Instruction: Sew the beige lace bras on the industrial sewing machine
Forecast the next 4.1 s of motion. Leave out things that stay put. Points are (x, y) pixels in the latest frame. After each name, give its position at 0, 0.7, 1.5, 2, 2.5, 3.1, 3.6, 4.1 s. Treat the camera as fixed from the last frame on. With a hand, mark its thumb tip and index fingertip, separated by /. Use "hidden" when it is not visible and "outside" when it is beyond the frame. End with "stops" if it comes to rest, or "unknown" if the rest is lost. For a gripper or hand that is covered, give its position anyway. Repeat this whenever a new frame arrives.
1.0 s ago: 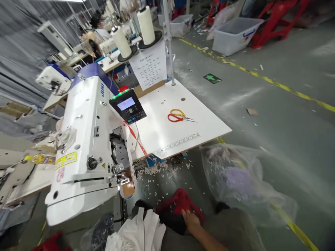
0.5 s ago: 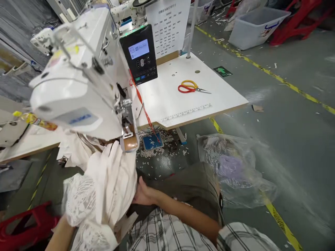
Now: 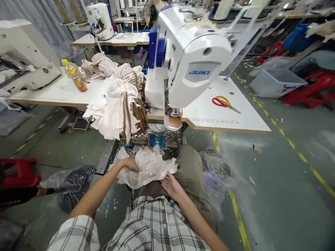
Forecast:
bundle of beige lace bras: (147, 167) (134, 183) (151, 151) stops
beige lace bra: hidden hidden (190, 163) (181, 129) (178, 128) (172, 129) (181, 131) (197, 145)
right hand: (165, 169)/(159, 169) (134, 175)/(133, 169) (195, 171)/(194, 171) (185, 117)/(193, 126) (181, 113)/(184, 123) (179, 140)/(164, 133) (194, 136)/(187, 142) (191, 137)/(190, 145)

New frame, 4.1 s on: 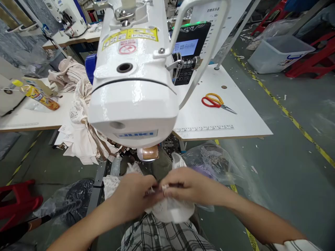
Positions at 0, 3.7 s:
beige lace bra: (173, 201) (152, 162)
left hand: (163, 195)/(152, 197) (130, 150)/(128, 154)
right hand: (163, 193)/(164, 201) (153, 146)/(161, 153)

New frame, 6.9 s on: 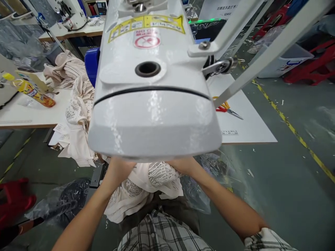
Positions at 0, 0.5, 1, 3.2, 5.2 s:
beige lace bra: (157, 176) (158, 173) (165, 172) (156, 166) (157, 169)
left hand: (139, 153)/(141, 158) (133, 154)/(124, 165) (131, 155)/(131, 155) (137, 145)/(133, 152) (135, 172)/(129, 159)
right hand: (157, 154)/(163, 161) (167, 186)/(158, 179) (185, 181)/(175, 180) (177, 151)/(166, 149) (168, 156)/(177, 164)

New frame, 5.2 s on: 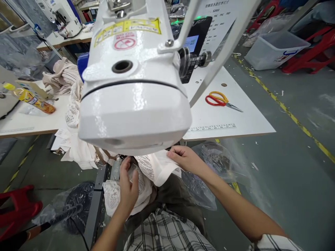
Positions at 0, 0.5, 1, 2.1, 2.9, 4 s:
beige lace bra: (156, 166) (157, 163) (174, 169) (170, 167) hidden hidden
beige lace bra: hidden hidden hidden (185, 207) (157, 171) (166, 175)
left hand: (135, 171)/(129, 158) (160, 173)/(158, 161) (147, 187)/(143, 174) (169, 197)/(172, 202) (139, 152)/(141, 153) (140, 171)/(141, 164)
right hand: (166, 153)/(175, 160) (174, 158)/(173, 164) (205, 159)/(208, 162) (193, 217)/(183, 190) (158, 148)/(165, 155) (186, 177)/(183, 185)

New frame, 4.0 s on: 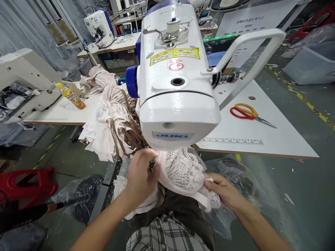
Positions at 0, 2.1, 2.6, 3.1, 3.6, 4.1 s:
beige lace bra: (182, 174) (170, 163) (177, 161) (188, 203) (171, 169) (171, 169)
left hand: (159, 165)/(161, 159) (153, 145)/(143, 149) (153, 141)/(145, 147) (185, 194)/(180, 178) (158, 152)/(149, 160) (157, 148)/(156, 153)
right hand: (202, 181)/(197, 189) (183, 149)/(181, 136) (199, 151)/(190, 149) (176, 186)/(182, 199) (170, 152)/(181, 160) (169, 151)/(182, 159)

